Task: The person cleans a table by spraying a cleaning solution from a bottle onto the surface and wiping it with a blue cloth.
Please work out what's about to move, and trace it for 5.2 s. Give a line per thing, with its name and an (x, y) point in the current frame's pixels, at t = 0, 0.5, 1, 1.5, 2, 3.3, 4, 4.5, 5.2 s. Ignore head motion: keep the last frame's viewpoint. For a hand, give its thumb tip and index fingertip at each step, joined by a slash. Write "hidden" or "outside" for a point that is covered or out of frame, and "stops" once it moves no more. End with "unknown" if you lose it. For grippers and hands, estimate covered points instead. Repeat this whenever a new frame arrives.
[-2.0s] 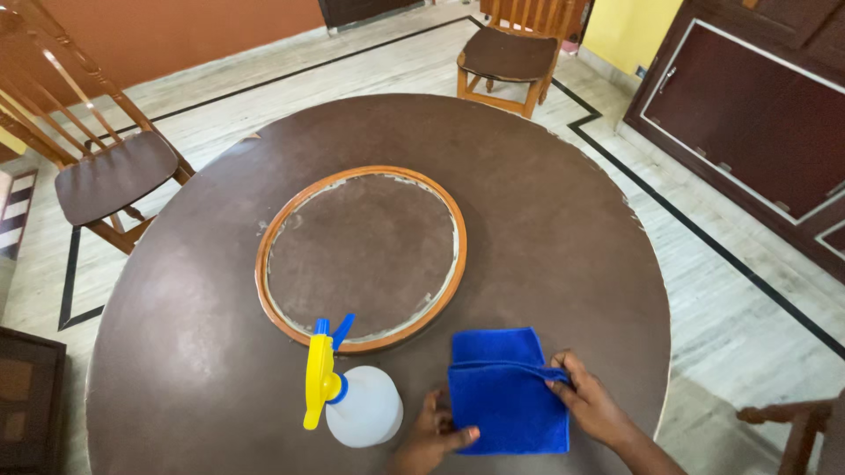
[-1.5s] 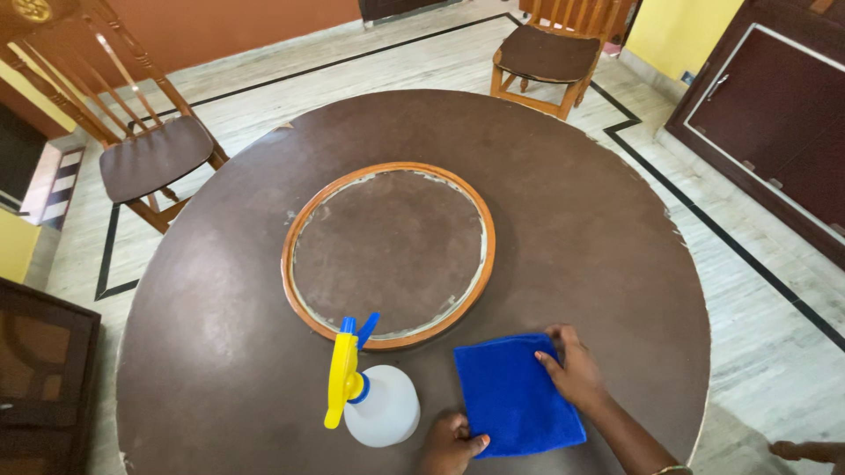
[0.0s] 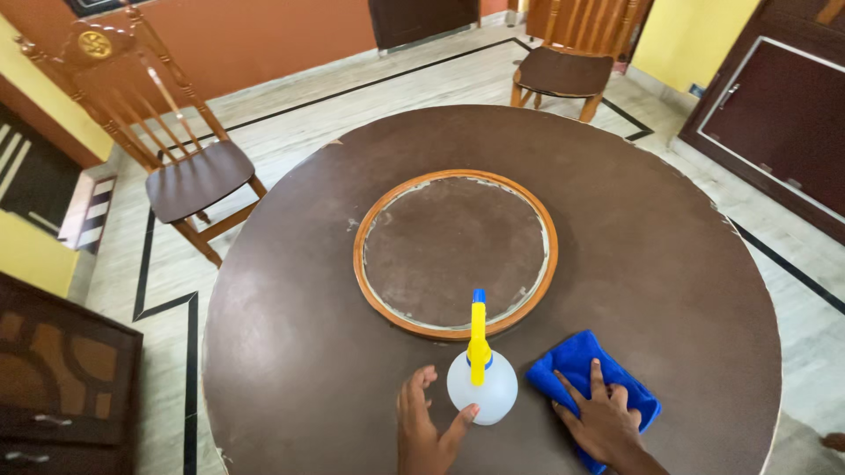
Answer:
blue cloth: (593, 395) (590, 393) (583, 349) (589, 345) (594, 342) (571, 317) (525, 287) (485, 277) (439, 262)
white spray bottle with yellow and blue trigger: (481, 372) (481, 372) (474, 373) (459, 336) (430, 319) (414, 362) (438, 346) (359, 329) (318, 278)
left hand: (475, 408)/(429, 369) (506, 398)/(443, 326) (490, 377)/(466, 316) (478, 337)/(453, 281) (445, 328)/(439, 294) (425, 369)/(415, 336) (442, 354)/(433, 320) (376, 328)/(352, 287) (339, 267)/(310, 237)
right hand: (554, 408)/(553, 375) (549, 422)/(557, 378) (543, 382)/(554, 341) (547, 380)/(555, 334) (550, 362)/(561, 326) (552, 316)/(581, 297) (508, 292)/(528, 274) (461, 293)/(470, 265) (417, 288)/(413, 260)

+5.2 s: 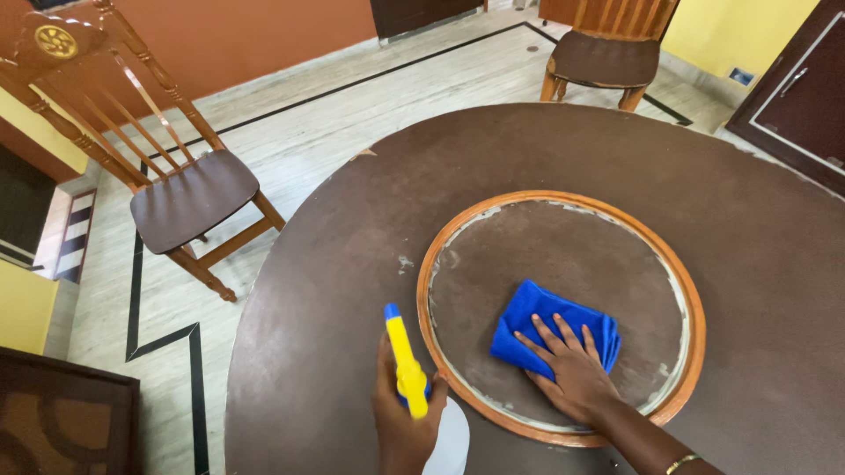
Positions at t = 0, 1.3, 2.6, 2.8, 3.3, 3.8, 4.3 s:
blue cloth: (554, 338) (519, 318) (511, 277) (486, 284) (477, 263) (473, 253) (487, 232)
white spray bottle with yellow and blue trigger: (420, 402) (427, 407) (424, 383) (426, 380) (429, 366) (436, 365) (444, 372)
left hand: (442, 376)/(393, 331) (449, 362)/(431, 329) (444, 378)/(437, 349) stops
right hand: (529, 375)/(514, 332) (519, 360)/(494, 319) (490, 311)/(475, 274) (475, 335)/(447, 297) (476, 304)/(445, 276) (464, 297)/(441, 266) (474, 263)/(457, 233)

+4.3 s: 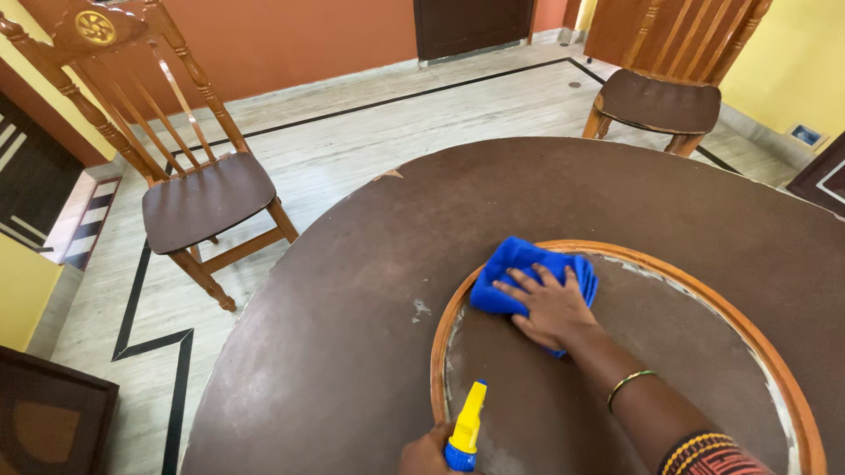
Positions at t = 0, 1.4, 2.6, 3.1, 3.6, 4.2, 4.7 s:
blue cloth: (532, 285) (612, 270) (538, 289) (504, 317) (593, 290) (686, 319) (568, 294)
left hand: (475, 466)/(457, 422) (464, 449)/(454, 425) outside/(470, 433) (492, 467)/(473, 430) (476, 472)/(462, 429) (469, 465)/(459, 425) (470, 472)/(468, 431)
right hand: (513, 320)/(496, 281) (579, 292)/(580, 256) (504, 324)/(498, 288) (484, 365)/(466, 327) (560, 307)/(565, 277) (635, 318)/(647, 295) (530, 327)/(530, 286)

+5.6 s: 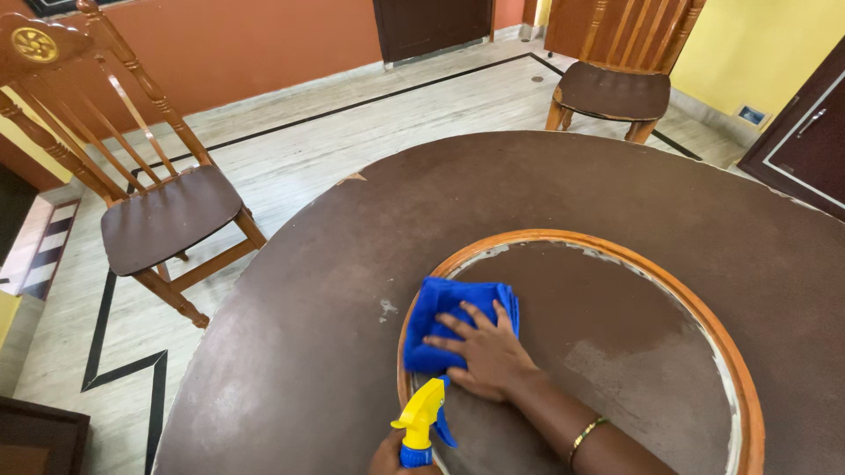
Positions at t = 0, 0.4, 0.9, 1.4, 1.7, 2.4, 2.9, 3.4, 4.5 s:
blue cloth: (461, 325) (548, 274) (622, 277) (508, 302) (467, 340) (524, 316) (644, 306) (573, 317) (511, 426)
left hand: (435, 464)/(437, 424) (432, 462)/(437, 423) (433, 460)/(440, 423) (433, 461)/(441, 423) (432, 456)/(436, 418) (430, 455)/(434, 414) (431, 463)/(442, 418) outside/(443, 432) outside/(429, 432)
right hand: (447, 375)/(425, 339) (520, 301)/(517, 269) (581, 301)/(587, 272) (480, 346)/(469, 310) (450, 403)/(430, 364) (499, 363)/(490, 323) (604, 339)/(606, 303) (538, 357)/(531, 317) outside/(487, 471)

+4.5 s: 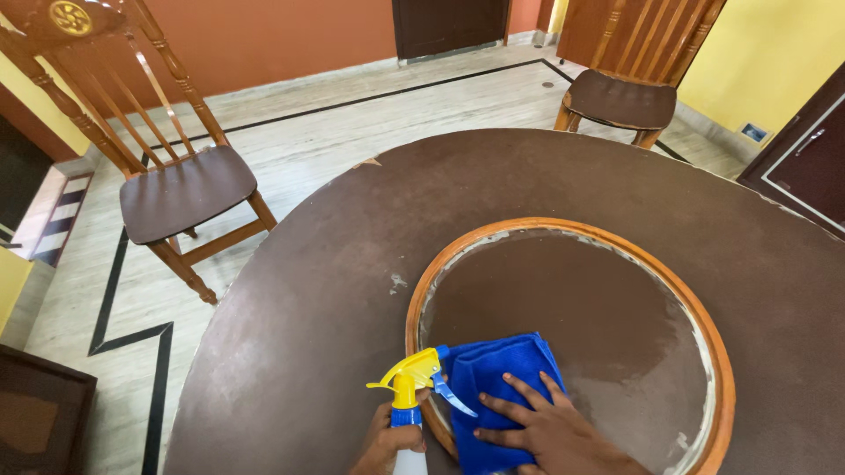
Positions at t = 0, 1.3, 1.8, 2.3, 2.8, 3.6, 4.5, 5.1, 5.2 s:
blue cloth: (506, 398) (469, 367) (552, 427) (583, 428) (510, 405) (677, 421) (604, 389) (669, 367) (653, 376)
white spray bottle with yellow and blue trigger: (407, 420) (396, 424) (396, 428) (413, 429) (418, 433) (419, 440) outside outside outside
left hand: (414, 438)/(427, 402) (406, 436)/(411, 399) (406, 436)/(421, 397) (424, 441)/(441, 395) (432, 439)/(442, 409) (433, 449)/(440, 404) outside/(495, 453) outside/(506, 461) outside/(507, 461)
right hand: outside/(481, 438) (473, 423)/(437, 394) outside outside (511, 463)/(469, 433) outside/(632, 434) (598, 445)/(560, 393) (655, 415)/(622, 370) (642, 431)/(605, 382)

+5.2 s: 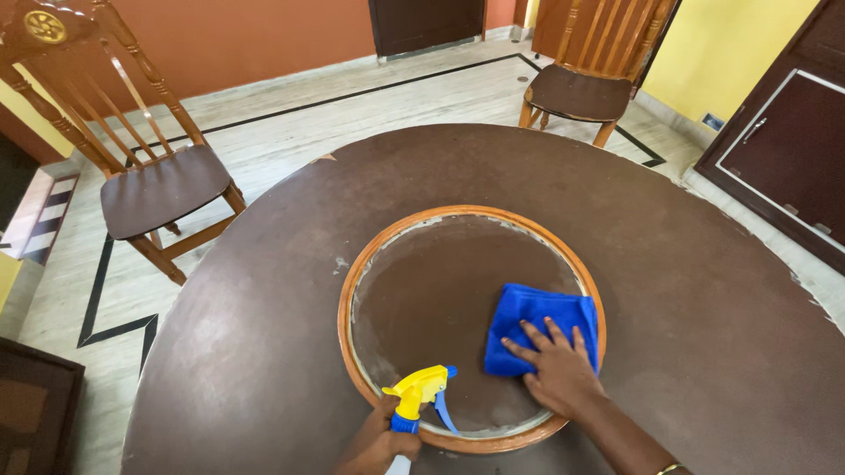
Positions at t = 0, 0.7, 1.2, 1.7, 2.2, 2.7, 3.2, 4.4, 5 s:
blue cloth: (541, 332) (539, 368) (572, 293) (574, 296) (580, 322) (582, 375) (523, 415) (539, 380) (576, 386)
white spray bottle with yellow and blue trigger: (404, 426) (389, 426) (390, 420) (390, 425) (397, 426) (404, 427) (411, 430) (413, 444) (409, 452)
left hand: (409, 447)/(420, 407) (396, 445)/(408, 402) (400, 431)/(412, 396) (400, 436)/(411, 402) (403, 439)/(413, 406) (406, 448)/(418, 415) (419, 445)/(430, 404) (424, 450)/(431, 410) (420, 453)/(426, 414)
right hand: (528, 378)/(504, 340) (542, 422)/(511, 381) (560, 329)/(547, 293) (550, 329)/(544, 294) (562, 363)/(550, 322) (563, 417)/(550, 378) (499, 470)/(479, 418) (520, 432)/(499, 385) (570, 421)/(546, 415)

